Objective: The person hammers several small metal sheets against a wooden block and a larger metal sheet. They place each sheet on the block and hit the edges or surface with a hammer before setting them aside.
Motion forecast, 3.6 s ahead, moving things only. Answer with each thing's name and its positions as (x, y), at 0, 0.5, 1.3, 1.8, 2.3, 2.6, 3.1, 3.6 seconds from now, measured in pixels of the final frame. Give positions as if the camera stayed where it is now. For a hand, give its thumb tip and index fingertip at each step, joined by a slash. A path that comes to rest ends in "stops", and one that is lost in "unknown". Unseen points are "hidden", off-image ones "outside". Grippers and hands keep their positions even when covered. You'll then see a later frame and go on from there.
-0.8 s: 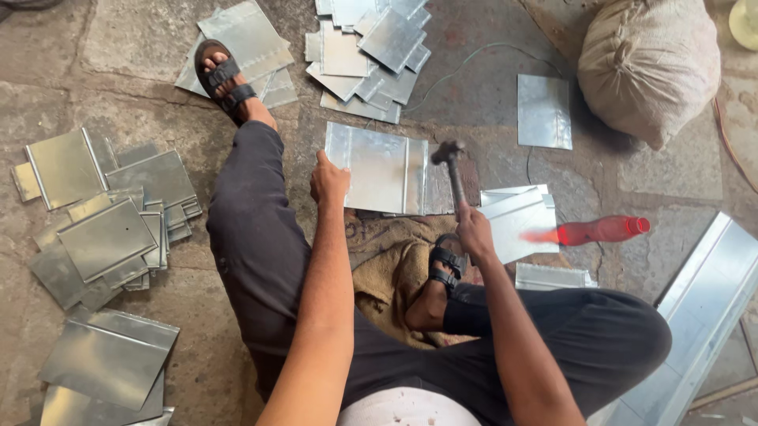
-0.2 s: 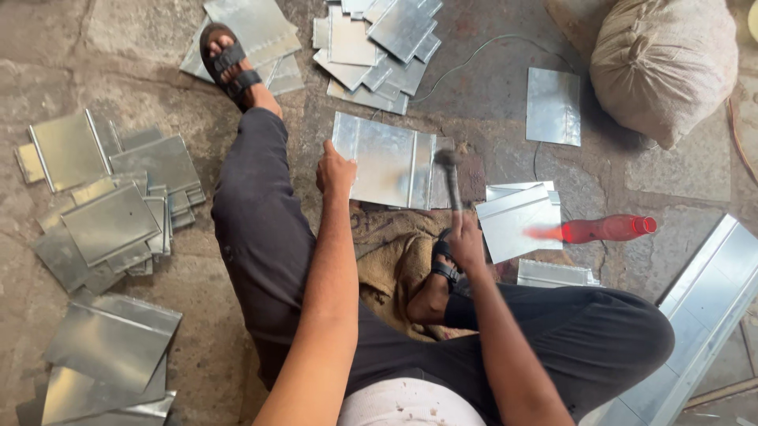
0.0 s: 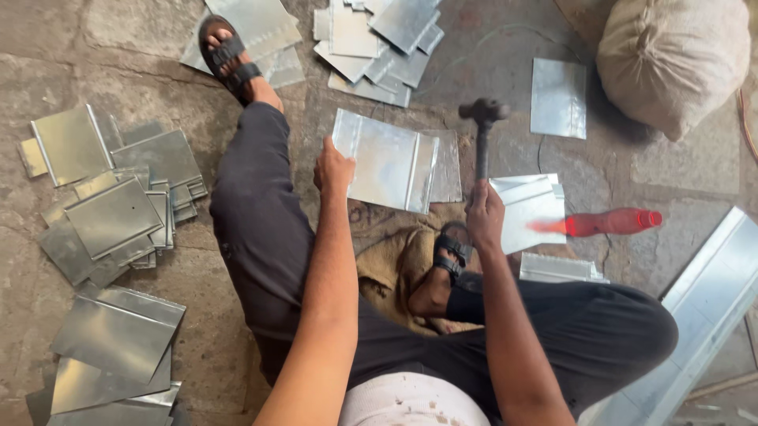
metal hammer: (482, 148) (474, 176) (465, 165) (454, 183) (461, 179) (440, 200) (443, 193) (455, 191)
small ridged metal sheet: (385, 162) (385, 162) (386, 163) (385, 159) (375, 153) (375, 155) (383, 152) (391, 147)
left hand: (351, 158)/(331, 139) (352, 159)/(332, 142) (353, 160)/(331, 145) (353, 155)/(330, 140) (346, 154)/(320, 137) (346, 155)/(320, 138) (363, 152)/(325, 124) (385, 159)/(343, 120)
right hand: (476, 187)/(466, 206) (470, 194)/(462, 205) (469, 185)/(461, 204) (463, 206)/(458, 220) (460, 211)/(455, 229) (443, 224)/(444, 240) (437, 218)/(439, 222) (442, 224)/(461, 205)

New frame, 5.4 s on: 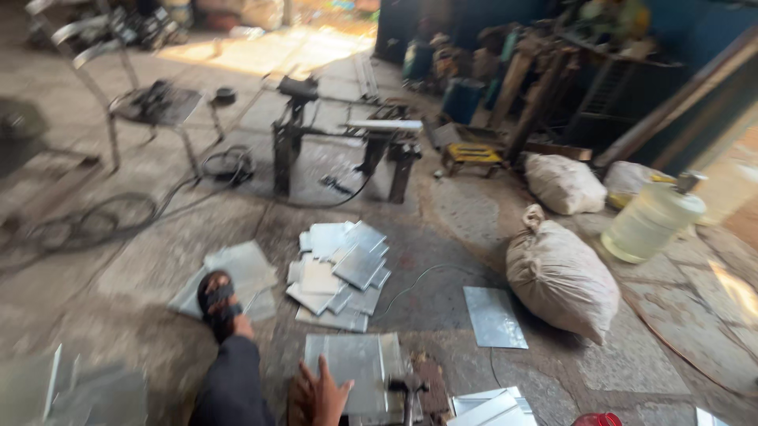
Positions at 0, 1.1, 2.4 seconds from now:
metal hammer: hidden outside (484, 384)

